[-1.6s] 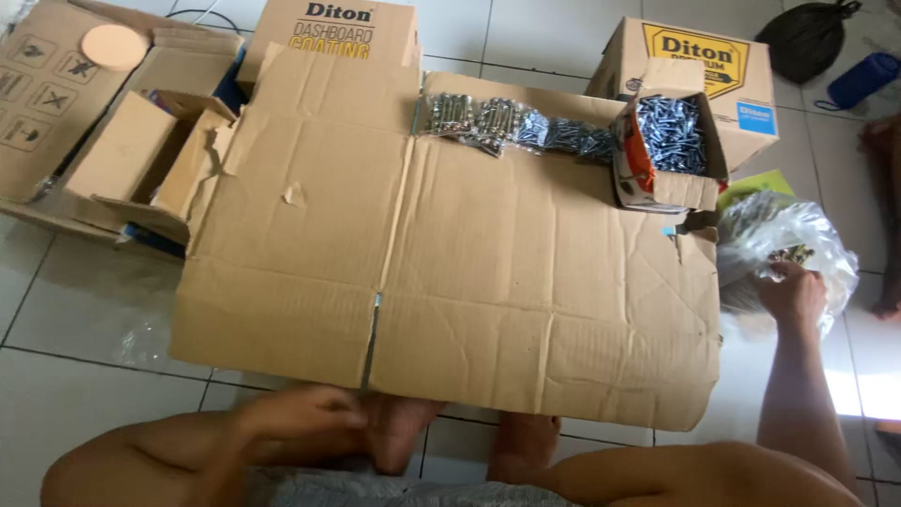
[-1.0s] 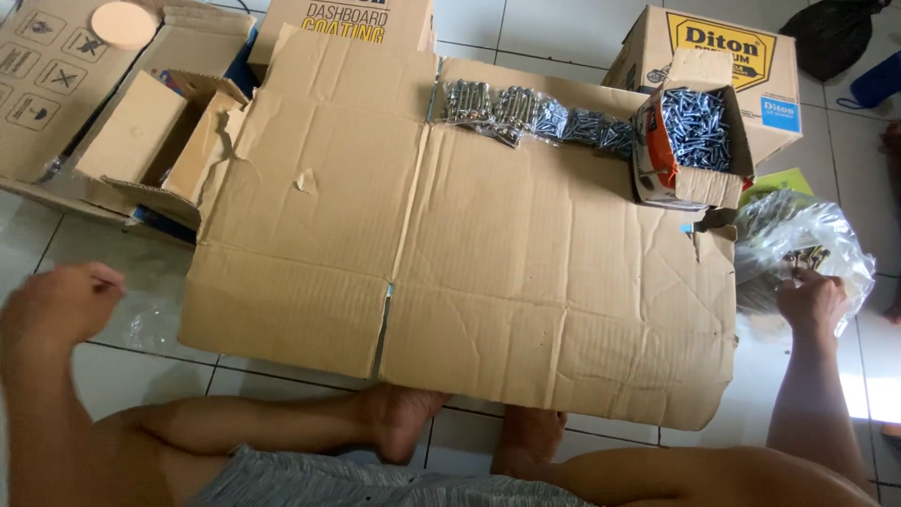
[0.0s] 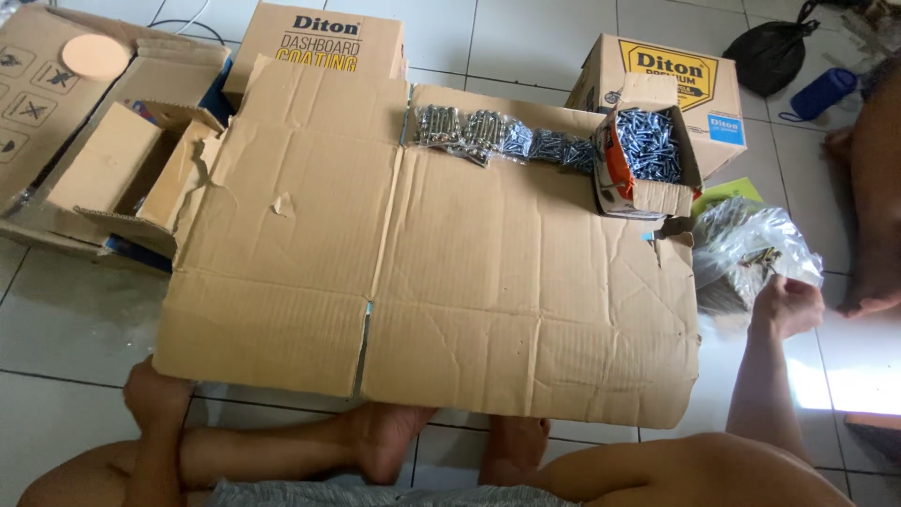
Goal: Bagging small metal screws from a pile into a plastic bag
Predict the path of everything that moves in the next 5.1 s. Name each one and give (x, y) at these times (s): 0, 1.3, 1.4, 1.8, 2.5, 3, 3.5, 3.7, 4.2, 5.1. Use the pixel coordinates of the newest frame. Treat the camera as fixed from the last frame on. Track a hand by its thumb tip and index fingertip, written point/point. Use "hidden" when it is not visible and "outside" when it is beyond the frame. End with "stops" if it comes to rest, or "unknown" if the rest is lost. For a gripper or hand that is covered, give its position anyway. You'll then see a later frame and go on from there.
small clear plastic bag: hidden (511, 221) (518, 221) (534, 245) (545, 253) (544, 256) (538, 247) (535, 243) (541, 251) (548, 259)
long metal screw: hidden (611, 230) (613, 237) (608, 268) (623, 263) (623, 264) (623, 258) (617, 259) (601, 261) (576, 251)
left hand: (195, 376)/(180, 370) (489, 210)/(484, 198) (496, 215)/(492, 201) (513, 234)/(511, 215) (516, 244)/(511, 228) (521, 261)/(526, 231) (520, 253)/(518, 217) (519, 248)/(517, 214) (516, 252)/(517, 214) (534, 269)/(534, 225)
right hand: (782, 280)/(779, 277) (612, 243)/(606, 234) (612, 249)/(604, 239) (572, 259)/(600, 268) (579, 258)/(612, 274) (570, 258)/(601, 273) (612, 251)/(611, 232) (643, 250)/(613, 236) (614, 249)/(615, 239) (585, 255)/(592, 252)

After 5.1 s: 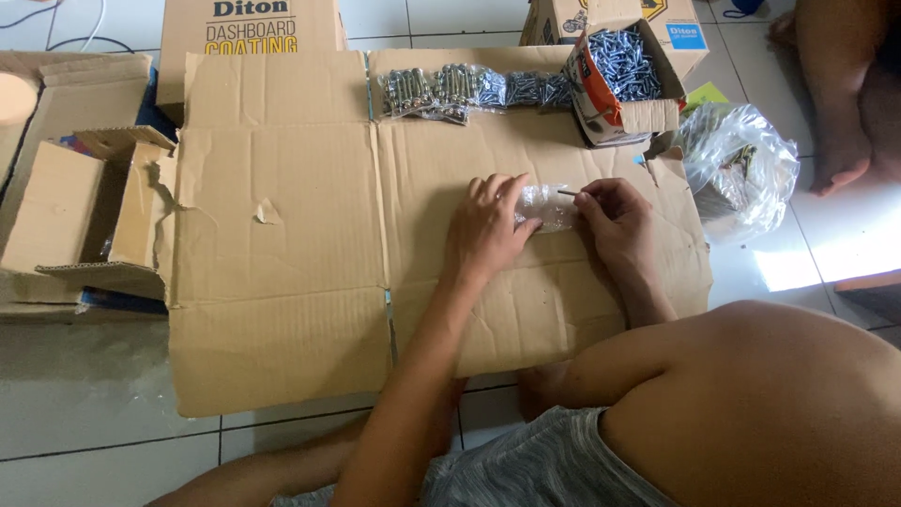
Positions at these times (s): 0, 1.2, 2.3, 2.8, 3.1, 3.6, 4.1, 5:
small clear plastic bag: (545, 207) (543, 211) (539, 232) (531, 241) (530, 239) (519, 247) (510, 235) (504, 217)
long metal screw: (570, 193) (592, 193) (554, 212) (549, 220) (548, 217) (533, 206) (528, 215) hidden
left hand: (534, 221)/(524, 176) (534, 212)/(524, 198) (535, 221)/(528, 211) (537, 228)/(531, 219) (534, 224)/(527, 215) (539, 223)/(530, 204) (536, 236)/(534, 215) (523, 207)/(512, 194)
right hand: (580, 194)/(586, 190) (610, 186)/(610, 182) (572, 209)/(573, 195) (561, 216)/(556, 205) (561, 220)/(560, 206) (549, 211)/(544, 197) (547, 181)/(542, 183) (522, 209)/(519, 206)

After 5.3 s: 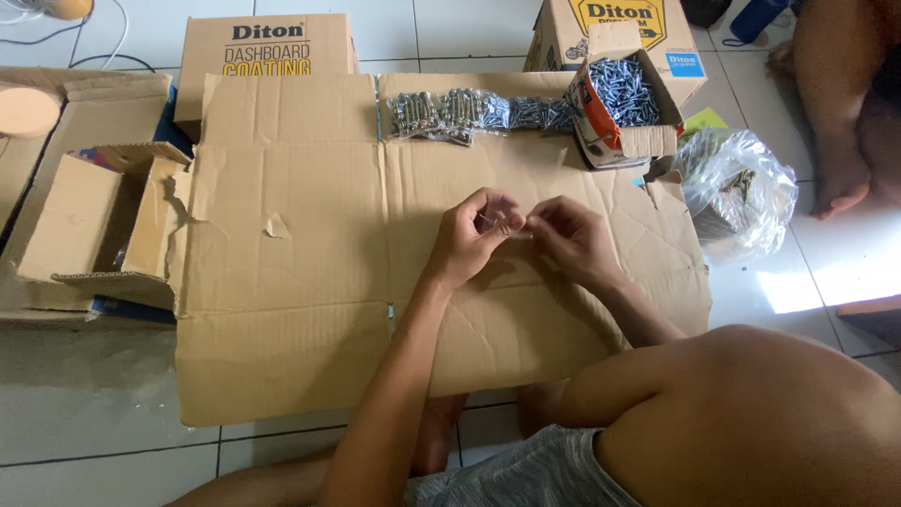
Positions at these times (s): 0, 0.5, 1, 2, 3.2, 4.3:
small clear plastic bag: (510, 230) (508, 220) (517, 169) (518, 179) (516, 203) (511, 208)
long metal screw: hidden (500, 212) (483, 195) (488, 207) (481, 208) (468, 210)
long metal screw: hidden hidden hidden hidden (536, 189) (519, 209)
left hand: (524, 218)/(515, 207) (525, 225)/(515, 198) (497, 202)/(481, 168) (508, 228)/(490, 178) (506, 214)/(506, 197) (504, 213)/(503, 200)
right hand: (525, 223)/(526, 218) (518, 240)/(528, 234) (710, 177)/(720, 165) (735, 199)/(724, 190) (561, 201)/(555, 184) (537, 240)/(530, 209)

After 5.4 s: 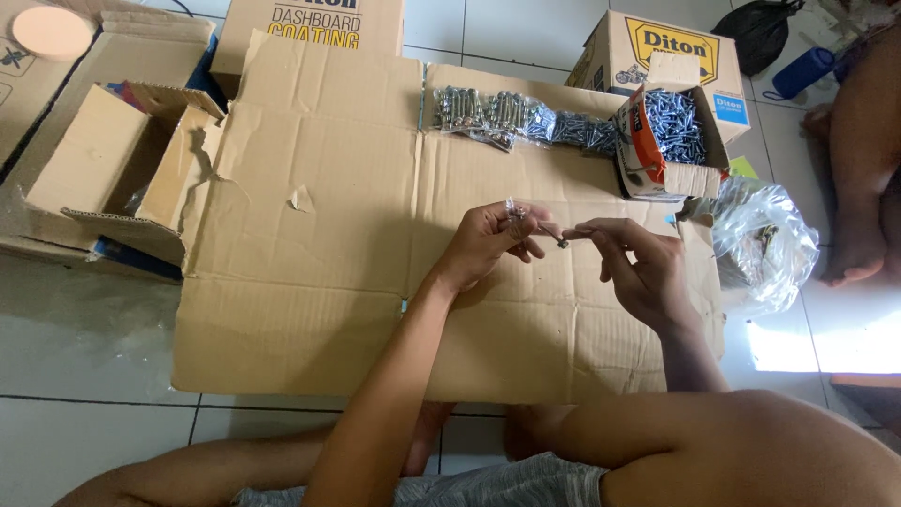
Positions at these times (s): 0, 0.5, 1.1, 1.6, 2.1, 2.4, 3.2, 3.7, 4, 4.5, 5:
long metal screw: (553, 235) (551, 229) (541, 224) (529, 235) (538, 240) (538, 245) (523, 229) (526, 240) (524, 225) stops
left hand: (536, 220)/(545, 216) (541, 226)/(537, 224) (555, 246)/(554, 224) (553, 264)/(554, 225) (541, 236)/(544, 206) (544, 236)/(543, 220) (528, 212)/(520, 192) (538, 222)/(531, 211) (527, 209)/(531, 200) (523, 208)/(529, 193) (520, 202)/(531, 201)
right hand: (597, 230)/(579, 229) (573, 254)/(581, 227) (584, 237)/(566, 234) (588, 244)/(572, 242) (597, 240)/(578, 239) (595, 238)/(578, 237) (586, 247)/(585, 244) (583, 247)/(580, 248) (589, 245)/(585, 246) (586, 246)/(581, 249) (584, 248)/(581, 254)

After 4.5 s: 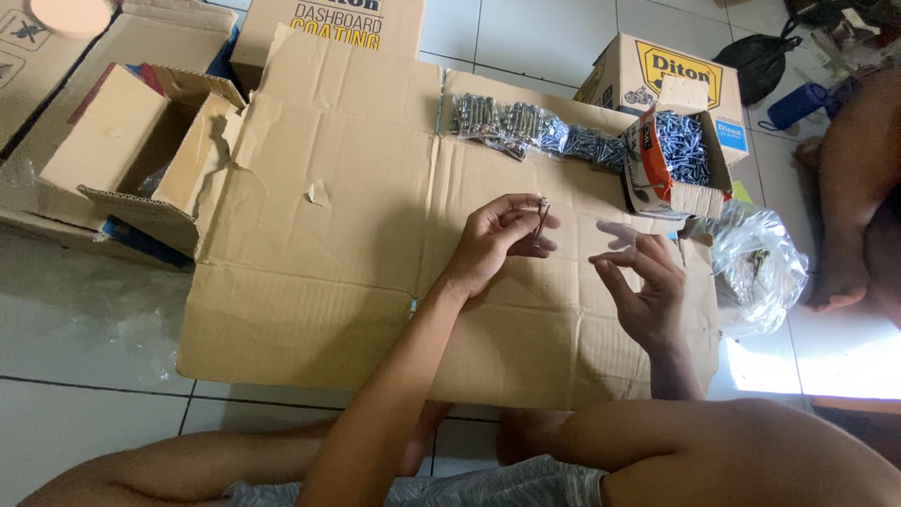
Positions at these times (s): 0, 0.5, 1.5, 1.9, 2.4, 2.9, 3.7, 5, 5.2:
small clear plastic bag: (577, 230) (573, 231) (571, 230) (526, 171) (539, 190) stops
long metal screw: (541, 225) (535, 228) (532, 238) (492, 194) (512, 205) (508, 206) (507, 208) stops
long metal screw: hidden hidden hidden hidden hidden hidden (743, 263) (621, 268) (622, 269)
left hand: (538, 217)/(543, 202) (535, 210)/(545, 211) (543, 217)/(551, 214) (509, 201)/(500, 167) (527, 225)/(515, 176) (526, 226)/(516, 180) (518, 206)/(514, 182) (507, 199)/(502, 169) (507, 199)/(502, 169)
right hand: (597, 256)/(593, 259) (595, 259)/(592, 264) (609, 253)/(602, 257) (760, 248)/(765, 236) (735, 284)/(740, 264) (736, 287)/(750, 262) (750, 273)/(735, 271) (617, 271)/(629, 273) (620, 270)/(631, 273)

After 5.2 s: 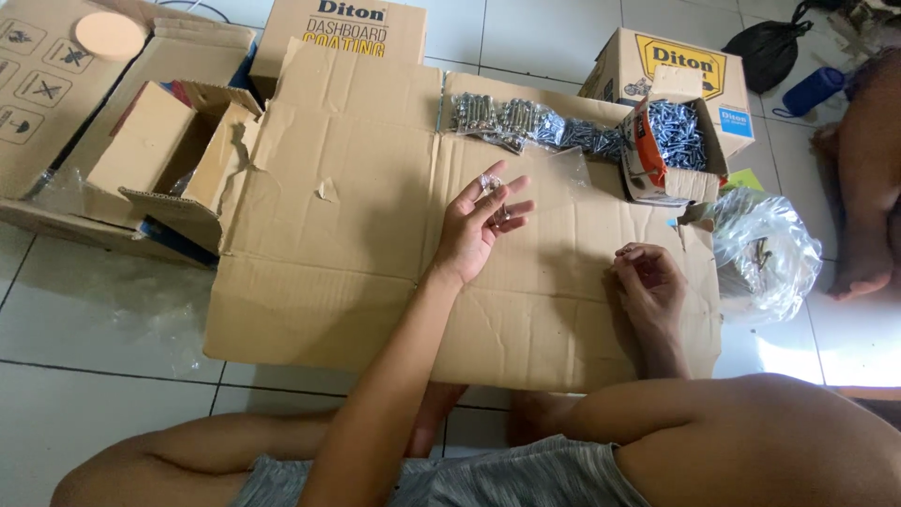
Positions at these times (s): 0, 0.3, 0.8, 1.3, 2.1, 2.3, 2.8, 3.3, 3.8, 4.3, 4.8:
long metal screw: (622, 255) (630, 254) (637, 254) (637, 254) hidden hidden hidden (574, 196) (545, 199) (523, 203) (520, 217)
left hand: (504, 188)/(501, 162) (505, 188)/(504, 162) (510, 188)/(507, 162) (510, 197)/(507, 161) (516, 207)/(514, 180) (517, 200)/(517, 177) (518, 205)/(515, 174) (526, 210)/(520, 177) (529, 213)/(522, 178) (533, 217)/(527, 183) (517, 197)/(528, 188)
right hand: (621, 257)/(632, 259) (627, 257)/(639, 258) (630, 259)/(642, 260) (635, 260)/(648, 260) (654, 148)/(662, 131) (637, 160)/(639, 145) (629, 151)/(644, 139) (580, 185)/(593, 171) (577, 166)/(572, 187) (555, 200)/(541, 188) (562, 188)/(563, 193)

